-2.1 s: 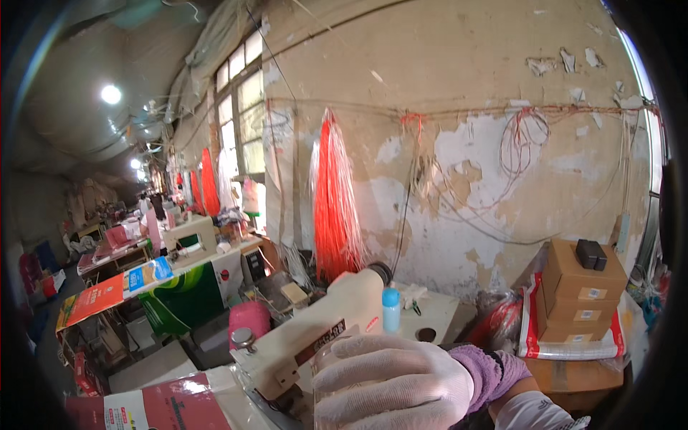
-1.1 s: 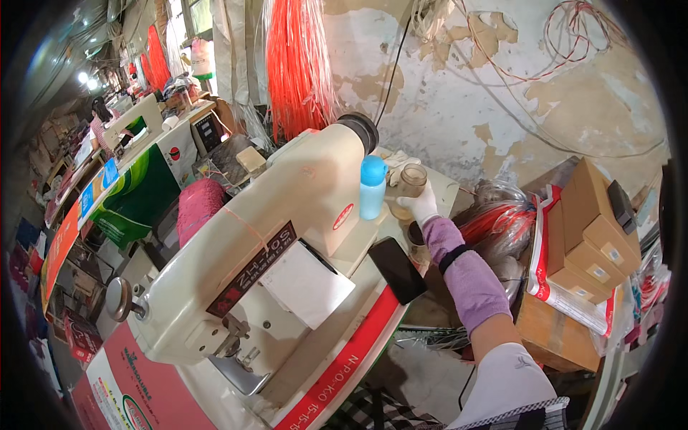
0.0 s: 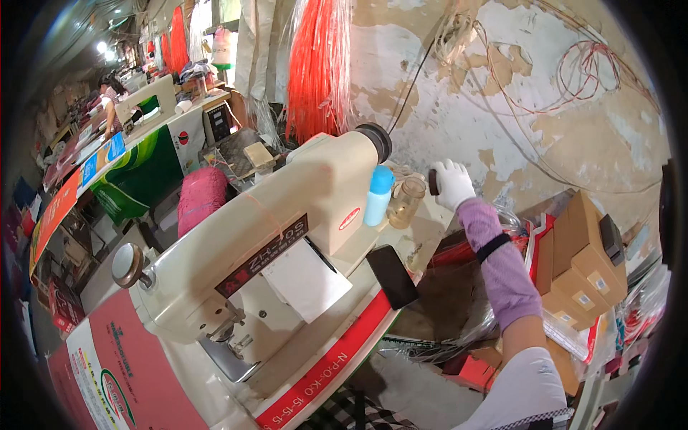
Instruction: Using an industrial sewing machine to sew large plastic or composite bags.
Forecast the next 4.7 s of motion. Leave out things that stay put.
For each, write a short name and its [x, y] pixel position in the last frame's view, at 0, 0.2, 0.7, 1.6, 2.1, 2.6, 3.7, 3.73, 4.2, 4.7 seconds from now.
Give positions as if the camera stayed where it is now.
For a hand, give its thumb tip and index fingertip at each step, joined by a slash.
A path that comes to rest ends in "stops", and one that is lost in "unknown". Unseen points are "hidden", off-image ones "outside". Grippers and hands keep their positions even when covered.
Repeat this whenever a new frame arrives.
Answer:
round dark jar lid: [433, 182] [412, 186] [403, 198] stops
pink and white printed bag: [116, 382] [116, 382] [116, 382] [108, 407] [105, 408] [110, 417] outside outside outside hidden
left hand: outside outside [220, 425]/[197, 420] [207, 405]/[208, 401] [169, 423]/[167, 415] outside/[191, 419] unknown
right hand: [440, 191]/[437, 170] [428, 188]/[418, 172] [426, 170]/[414, 155] [211, 407]/[219, 405] [208, 409]/[214, 398] outside [199, 404]/[198, 380] [200, 394]/[204, 367] [207, 383]/[206, 379] unknown

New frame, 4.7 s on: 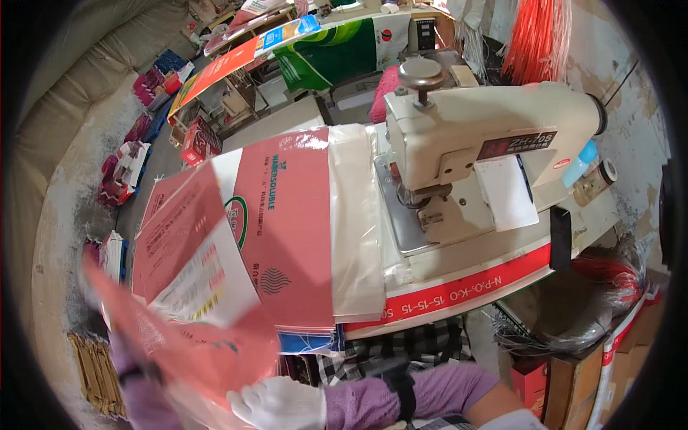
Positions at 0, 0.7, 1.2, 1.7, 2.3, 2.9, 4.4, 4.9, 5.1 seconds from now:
pink and white printed bag: [193, 301] [371, 274] [372, 213] [273, 290] [444, 324] [420, 247] [390, 239] [250, 217] [218, 270]
left hand: [113, 303]/[112, 275] [366, 214]/[361, 208] [345, 294]/[357, 265] [363, 358]/[366, 364] [388, 399]/[377, 385] [374, 359]/[370, 356] [110, 302]/[87, 240] [187, 288]/[183, 272] [199, 351]/[187, 337]
right hand: [254, 406]/[253, 389] [445, 356]/[439, 343] [412, 310]/[410, 294] [344, 336]/[333, 334] [401, 353]/[400, 324] [388, 275]/[387, 263] [402, 304]/[399, 296] [308, 298]/[323, 298] [318, 301]/[321, 278]

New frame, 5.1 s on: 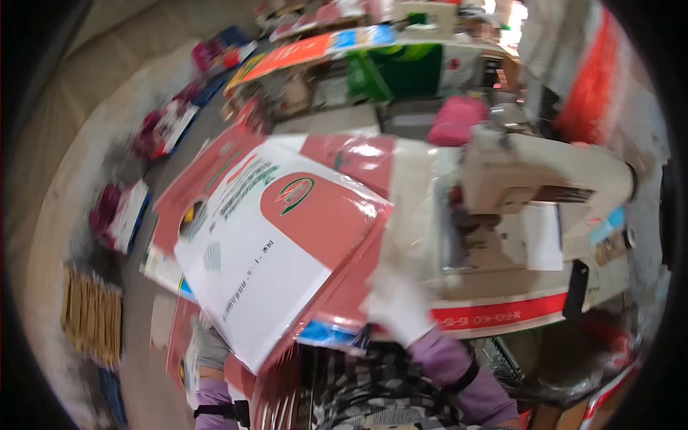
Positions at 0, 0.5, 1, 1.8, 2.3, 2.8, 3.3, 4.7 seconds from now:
pink and white printed bag: [269, 242] [176, 379] [224, 366] stops
pink and white printed bag: [333, 156] [333, 156] [333, 156] [282, 208] [287, 203] [286, 209] [285, 222] [223, 277]
left hand: [213, 317]/[205, 300] outside [264, 379]/[251, 362] [375, 267]/[375, 268] [365, 261]/[362, 265] [372, 284]/[356, 268] [340, 307]/[335, 306] [178, 160]/[173, 148]
right hand: [366, 298]/[375, 276] [262, 350]/[241, 339] [310, 379]/[310, 373] [388, 266]/[392, 268] [391, 267]/[388, 276] [358, 305]/[362, 299] [346, 325]/[338, 318] [311, 387]/[315, 368]

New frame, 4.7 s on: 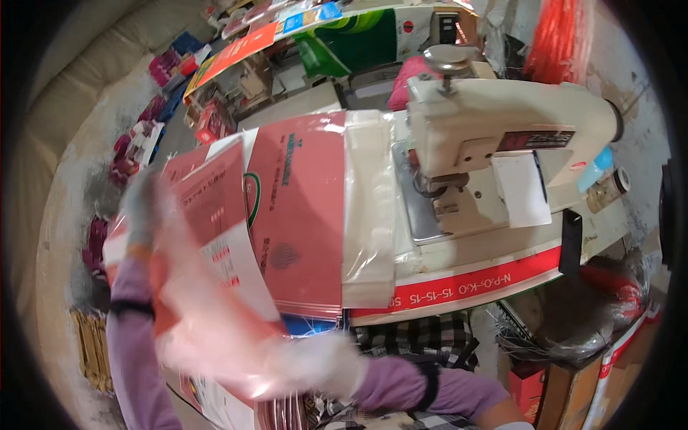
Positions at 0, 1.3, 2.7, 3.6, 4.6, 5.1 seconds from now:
pink and white printed bag: [204, 285] [314, 189] [362, 228] [314, 204] [250, 249] [205, 386]
left hand: [145, 189]/[139, 180] [313, 299]/[310, 297] [399, 345]/[374, 328] [253, 135]/[253, 126] [220, 340]/[216, 329] outside
right hand: [294, 376]/[296, 357] [410, 247]/[408, 235] [413, 253]/[416, 236] [412, 286]/[407, 269] [338, 275]/[343, 253] [268, 349]/[250, 337]

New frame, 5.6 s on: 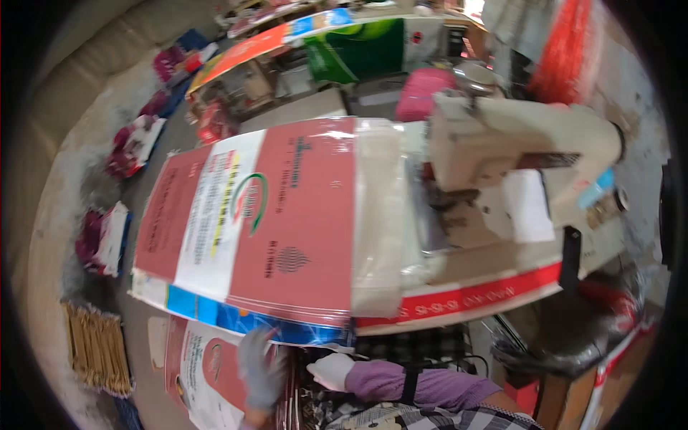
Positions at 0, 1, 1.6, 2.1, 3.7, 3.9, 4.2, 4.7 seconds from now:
pink and white printed bag: [247, 207] [253, 207] [255, 207] [254, 210] [250, 266] [239, 274] [276, 253] [348, 278]
left hand: [287, 353]/[271, 331] [364, 261]/[362, 262] [366, 263]/[361, 259] [323, 255]/[330, 271] [255, 384]/[245, 378] [198, 369]/[194, 352] [235, 151]/[241, 136] [399, 206]/[403, 205]
right hand: [315, 378]/[311, 370] [378, 264]/[384, 269] [366, 255]/[368, 271] [372, 264]/[382, 241] [397, 224]/[400, 212] [341, 274]/[334, 255] [383, 331]/[381, 312] [458, 374]/[457, 362]

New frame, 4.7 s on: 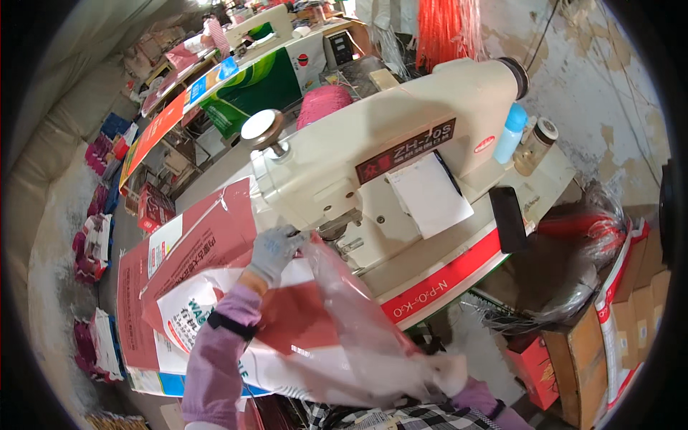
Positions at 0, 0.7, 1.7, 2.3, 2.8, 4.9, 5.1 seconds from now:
pink and white printed bag: [285, 322] [280, 322] [265, 300] [227, 316] [247, 327] [259, 265] [220, 306]
left hand: [297, 245]/[302, 241] [290, 247]/[295, 237] [349, 345]/[362, 316] [334, 407]/[330, 409] [354, 404]/[352, 394] [101, 296]/[97, 271] [155, 388]/[140, 362]
right hand: [422, 373]/[416, 363] [400, 378]/[394, 372] [386, 372]/[379, 357] [313, 324]/[310, 311] [351, 384]/[350, 349] [349, 325]/[345, 310] [344, 342]/[344, 333]

